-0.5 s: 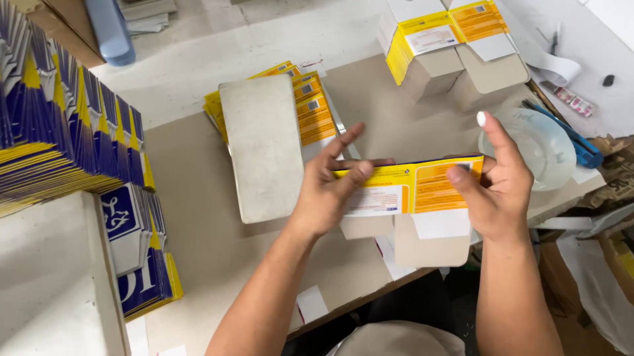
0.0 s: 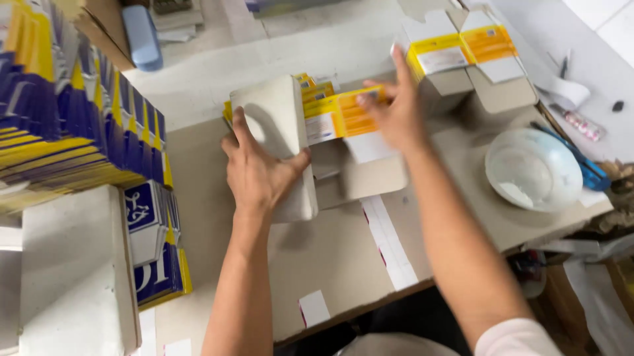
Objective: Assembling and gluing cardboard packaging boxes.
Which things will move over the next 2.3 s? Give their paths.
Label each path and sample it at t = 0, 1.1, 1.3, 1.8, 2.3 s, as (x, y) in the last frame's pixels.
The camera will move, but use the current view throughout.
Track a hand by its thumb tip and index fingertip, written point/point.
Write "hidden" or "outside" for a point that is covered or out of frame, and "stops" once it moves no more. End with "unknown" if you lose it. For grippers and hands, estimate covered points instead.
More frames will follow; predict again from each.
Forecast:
yellow and orange printed carton: (342, 119) (318, 138) stops
white rectangular weight block: (275, 143) (274, 160) stops
yellow and orange printed carton: (463, 49) (393, 186) (414, 206) (417, 228) (411, 229)
left hand: (306, 161)/(232, 115) (367, 180)/(347, 142) (369, 175)/(383, 192) (382, 202)/(383, 191) (371, 195)/(378, 195)
right hand: (356, 105)/(388, 54) (425, 211)/(464, 162) (480, 229)/(459, 162) (490, 210)/(519, 178) (493, 202)/(508, 177)

